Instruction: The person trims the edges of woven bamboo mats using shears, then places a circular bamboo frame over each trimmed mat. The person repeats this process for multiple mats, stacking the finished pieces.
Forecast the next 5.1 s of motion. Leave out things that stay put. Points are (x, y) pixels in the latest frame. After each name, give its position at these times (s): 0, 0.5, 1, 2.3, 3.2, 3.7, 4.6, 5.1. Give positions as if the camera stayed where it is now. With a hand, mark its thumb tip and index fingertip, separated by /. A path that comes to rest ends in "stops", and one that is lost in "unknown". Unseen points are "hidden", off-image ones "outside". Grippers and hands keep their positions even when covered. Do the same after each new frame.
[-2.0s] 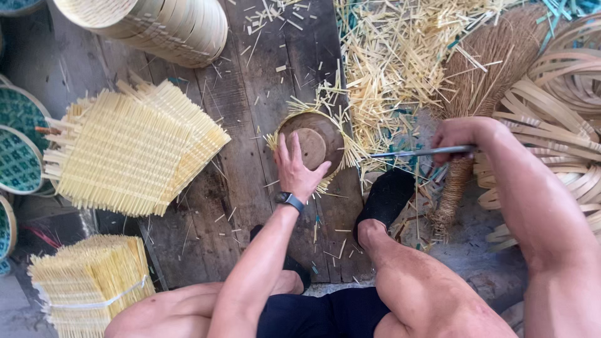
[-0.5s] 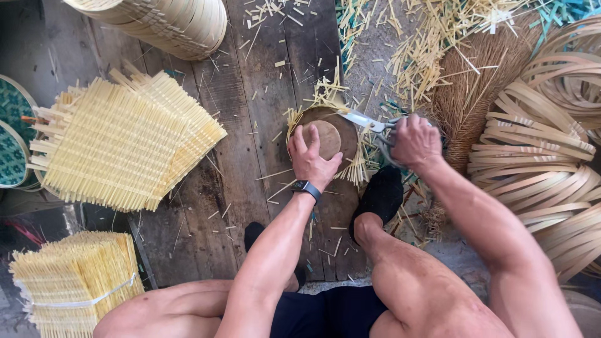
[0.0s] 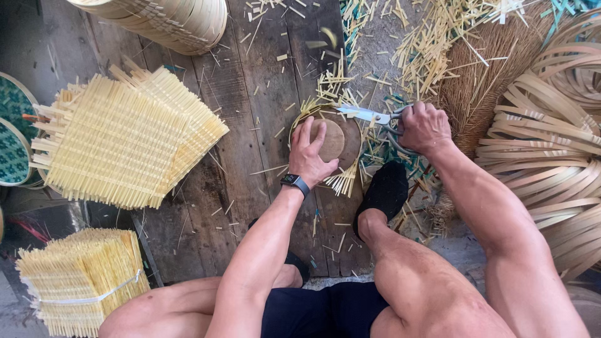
large metal shears: (383, 118) (388, 117) (375, 120) (371, 120) (370, 121) (381, 123) (419, 104) (419, 104)
round wooden mold: (325, 140) (324, 140) (325, 144) (328, 149) (332, 152) stops
round woven bamboo tray: (325, 141) (324, 141) (324, 145) (327, 148) (331, 152) stops
left hand: (335, 162)/(325, 124) (342, 154)/(309, 120) (344, 162)/(320, 121) (328, 177)/(340, 131) (328, 183)/(346, 141) (310, 191)/(349, 156) (315, 128)/(310, 118) (318, 126)/(313, 117)
right hand: (396, 125)/(412, 117) (391, 133)/(416, 114) (384, 134)/(407, 111) (386, 135)/(402, 114) (387, 133)/(402, 113) (390, 135)/(412, 115) (364, 138)/(369, 129) (360, 138)/(366, 134)

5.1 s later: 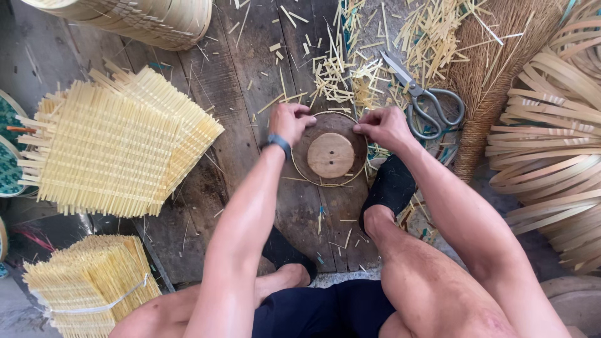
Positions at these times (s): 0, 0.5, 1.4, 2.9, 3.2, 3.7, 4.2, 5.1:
large metal shears: (416, 91) (416, 91) (415, 94) (430, 100) (415, 102) stops
round wooden mold: (330, 151) (333, 148) (315, 135) (323, 145) (323, 145) (324, 151) (368, 131) (418, 123)
round woven bamboo tray: (329, 148) (333, 145) (313, 135) (323, 141) (318, 141) (321, 148) (287, 131) outside
left hand: (312, 120)/(306, 109) (299, 149)/(292, 147) (296, 160)/(296, 154) (294, 121)/(287, 104) (322, 105)/(324, 101) (284, 119)/(285, 136) (244, 146)/(259, 138) (130, 31)/(152, 22)
right hand: (357, 130)/(364, 126) (366, 148)/(369, 149) (419, 132)/(441, 107) (426, 126)/(447, 105) (362, 153)/(371, 138) (313, 180)/(324, 125) (365, 154)/(384, 111) (399, 149)/(420, 106)

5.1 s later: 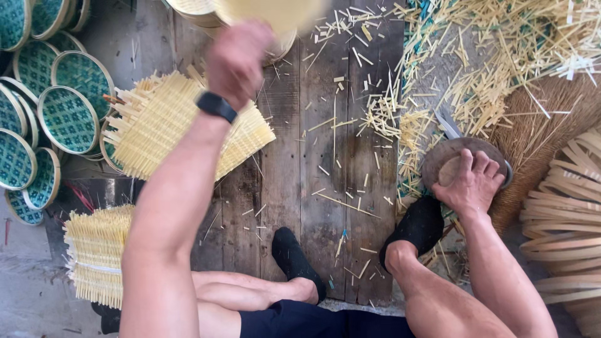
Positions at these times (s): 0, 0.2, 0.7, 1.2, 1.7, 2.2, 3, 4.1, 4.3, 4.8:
round wooden mold: (460, 167) (462, 166) (463, 166) (369, 141) (350, 161) (350, 161) hidden hidden hidden hidden
round woven bamboo tray: (268, 8) outside outside (199, 4) stops
woven bamboo mat: (167, 130) (167, 130) (167, 130) (167, 130) (167, 130) (168, 137) (357, 164) (356, 155) (350, 153) (359, 172)
left hand: (250, 35)/(268, 32) outside (207, 13)/(214, 6) (327, 143)/(339, 146) (192, 154)/(181, 120) (202, 162)/(193, 142) (351, 192)/(350, 176) (344, 189)/(346, 187) (342, 185)/(344, 186) (421, 205)/(421, 196)
right hand: (437, 187)/(465, 151) (436, 186)/(465, 150) (436, 186)/(465, 150) (420, 146)/(395, 148) (387, 178)/(384, 175) (396, 184)/(392, 183) (388, 164)/(392, 154) (395, 155)/(414, 143) (547, 166)/(572, 158) outside

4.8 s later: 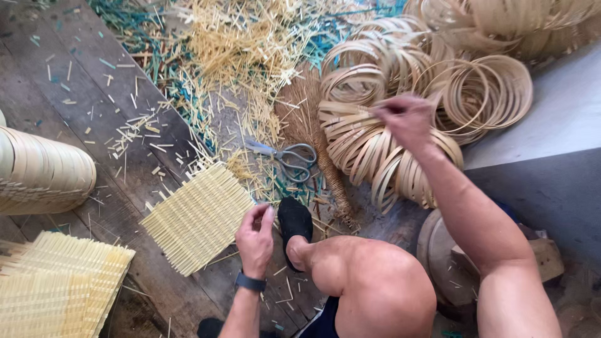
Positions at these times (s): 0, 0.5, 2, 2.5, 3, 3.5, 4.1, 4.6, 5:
bamboo hoop: hidden (190, 231) (273, 268) (206, 214) (214, 213) (211, 193) (219, 201) stops
left hand: (270, 210)/(268, 204) (191, 210)/(213, 209) (171, 212)/(205, 240) (137, 223)/(156, 227) (150, 200)/(161, 221) (176, 209)/(174, 207) (195, 223)/(189, 222) stops
right hand: (374, 111)/(379, 107) (209, 245)/(201, 205) (226, 238)/(217, 236) (221, 155)/(228, 175) (221, 162)/(245, 176) (240, 175)/(243, 165) (245, 181)/(248, 175) stops

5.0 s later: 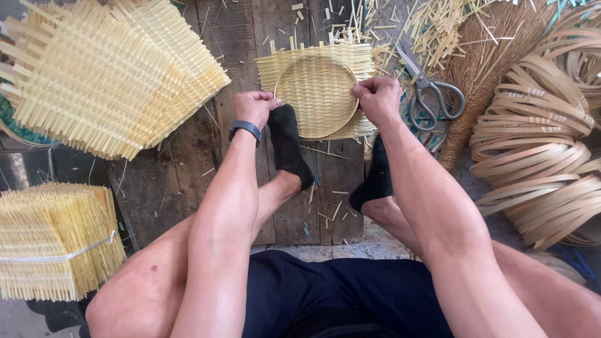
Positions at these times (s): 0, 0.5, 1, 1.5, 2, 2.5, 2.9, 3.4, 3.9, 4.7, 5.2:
large metal shears: (422, 83) (422, 83) (422, 83) (422, 83) (422, 83) (422, 83) (422, 83) (416, 76) (406, 93) (385, 92) (379, 87)
round wooden mold: hidden hidden hidden hidden hidden hidden (328, 55) (317, 91) (325, 89) (326, 91) (330, 95)
woven bamboo mat: (316, 93) (316, 93) (323, 64) (326, 62) (323, 59) (324, 70) (358, 53) (333, 81) (340, 71) (342, 76) (348, 81)
bamboo hoop: (316, 96) (322, 96) (325, 88) (325, 86) (322, 85) (320, 91) (336, 66) (318, 92) (324, 91) (326, 92) (331, 94)
left hand: (278, 102)/(273, 97) (299, 62)/(297, 53) (311, 47)/(311, 47) (310, 47)/(313, 42) (309, 44)/(313, 43) (309, 45)/(307, 49) (323, 84)/(319, 66) (334, 108)/(292, 74) (341, 107)/(326, 59) (348, 107)/(325, 70) (340, 120)/(342, 76)
right hand: (356, 89)/(361, 85) (332, 109)/(347, 64) (305, 126)/(301, 90) (309, 113)/(298, 88) (318, 104)/(304, 81) (329, 46)/(330, 52) (468, 61)/(474, 57) (415, 110)/(433, 93) (397, 114)/(405, 111) (384, 107)/(409, 87) (388, 100)/(409, 89)

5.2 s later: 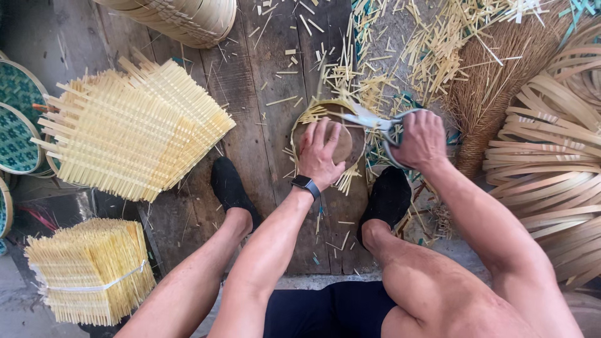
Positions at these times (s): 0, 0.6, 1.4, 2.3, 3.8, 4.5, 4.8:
large metal shears: (384, 124) (385, 119) (382, 120) (386, 118) (402, 108) (435, 93) (435, 93)
round wooden mold: (329, 140) (330, 142) (330, 146) (329, 145) (335, 150) (344, 154) (344, 154)
woven bamboo mat: (329, 141) (329, 141) (328, 145) (329, 144) (334, 149) (343, 152) (344, 152)
bamboo hoop: (329, 139) (330, 141) (329, 145) (329, 145) (334, 149) (343, 152) (344, 152)
left hand: (341, 162)/(338, 123) (344, 163)/(325, 119) (328, 173)/(343, 128) (339, 167)/(328, 119) (350, 174)/(338, 123) (331, 124)/(327, 117) (313, 131)/(306, 134)
right hand: (394, 137)/(417, 124) (408, 126)/(418, 116) (405, 126)/(415, 113) (401, 127)/(419, 117) (414, 129)/(433, 118) (373, 135)/(377, 137) (378, 149)/(384, 146)

